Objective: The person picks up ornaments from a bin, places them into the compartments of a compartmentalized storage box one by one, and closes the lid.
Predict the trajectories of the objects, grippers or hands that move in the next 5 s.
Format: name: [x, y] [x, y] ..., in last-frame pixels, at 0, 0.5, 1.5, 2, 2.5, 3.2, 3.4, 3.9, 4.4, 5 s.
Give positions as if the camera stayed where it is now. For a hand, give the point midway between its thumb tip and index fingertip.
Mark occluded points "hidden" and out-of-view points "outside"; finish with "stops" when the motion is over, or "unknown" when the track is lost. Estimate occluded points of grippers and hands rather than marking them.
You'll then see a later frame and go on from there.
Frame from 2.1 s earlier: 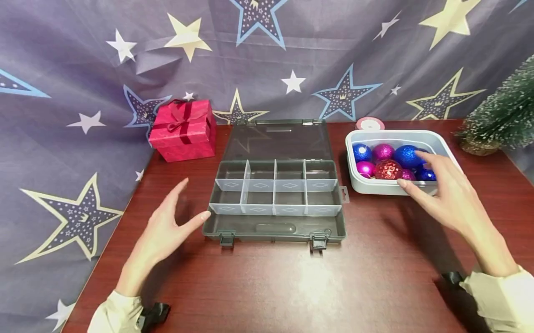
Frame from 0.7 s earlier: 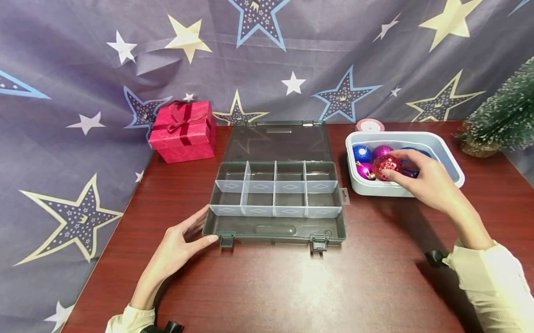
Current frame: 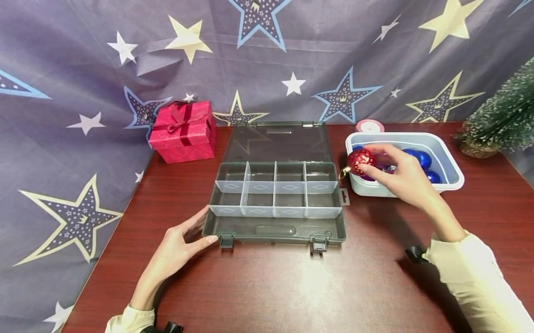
red glitter ball ornament: [360, 162] [335, 162] [322, 169] [320, 175] stops
right hand: [355, 159] [330, 160] [313, 166] [313, 168] [337, 161] [395, 157] [402, 158] [402, 158] [401, 157] [393, 158]

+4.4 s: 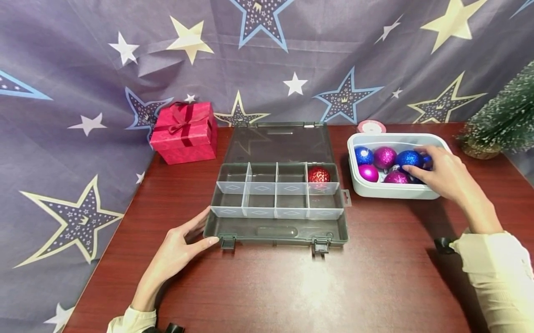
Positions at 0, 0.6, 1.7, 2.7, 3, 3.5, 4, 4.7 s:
blue glitter ball ornament: [409, 162] [401, 159] [350, 159] [304, 166] [299, 166] [292, 177] stops
right hand: [403, 158] [395, 159] [347, 158] [298, 164] [291, 164] [289, 166] [309, 164] [377, 157]

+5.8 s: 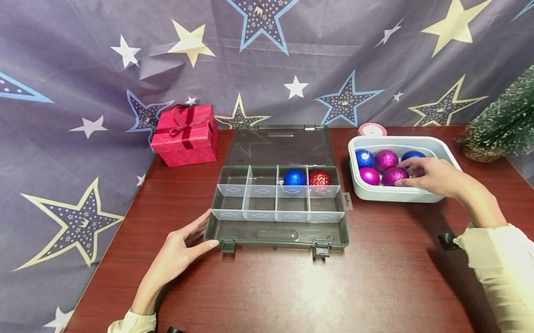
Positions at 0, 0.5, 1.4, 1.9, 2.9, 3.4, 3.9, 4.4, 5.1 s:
magenta glitter ball ornament: [395, 178] [392, 177] [387, 160] [357, 161] [299, 162] [278, 163] [269, 169] [267, 170] [262, 180]
right hand: [391, 175] [387, 174] [386, 158] [355, 159] [295, 159] [275, 161] [265, 166] [261, 167] [268, 167]

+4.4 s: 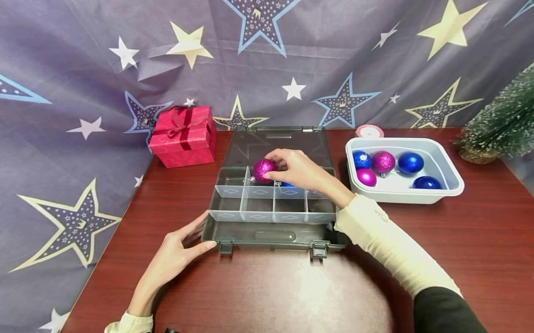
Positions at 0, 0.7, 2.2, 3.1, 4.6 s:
magenta glitter ball ornament: [264, 171] [260, 181] stops
magenta glitter ball ornament: [383, 162] [383, 162] [383, 162] [383, 162] [369, 151]
right hand: [260, 168] [266, 168] [381, 157] [376, 159] [366, 149]

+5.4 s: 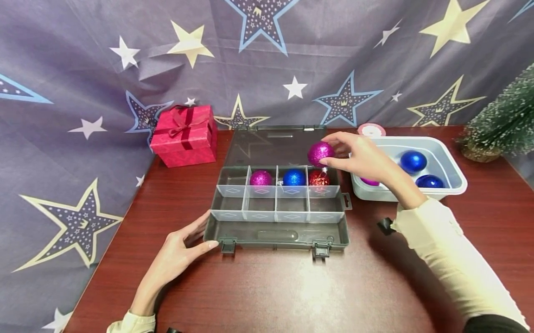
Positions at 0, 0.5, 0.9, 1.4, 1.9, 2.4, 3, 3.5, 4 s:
magenta glitter ball ornament: [321, 154] [297, 157] [280, 158] [256, 163] [240, 164] [232, 177] [237, 180] stops
right hand: [316, 153] [292, 156] [275, 156] [250, 160] [234, 162] [231, 164] [265, 152] [316, 142] [360, 146]

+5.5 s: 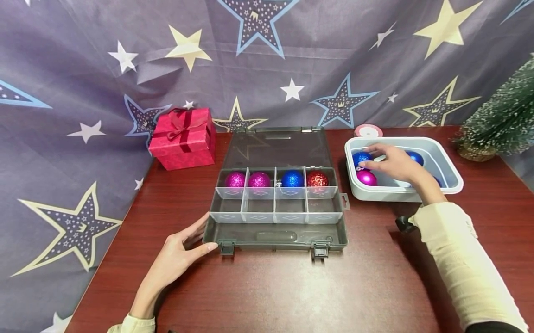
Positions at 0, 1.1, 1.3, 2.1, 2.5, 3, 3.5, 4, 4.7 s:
blue glitter ball ornament: [362, 160] [366, 156] [365, 158] [344, 172] [334, 181] [327, 190] [327, 192] [320, 202] [320, 202]
right hand: [356, 158] [362, 153] [362, 155] [339, 169] [328, 179] [322, 187] [319, 189] [321, 188] [360, 169]

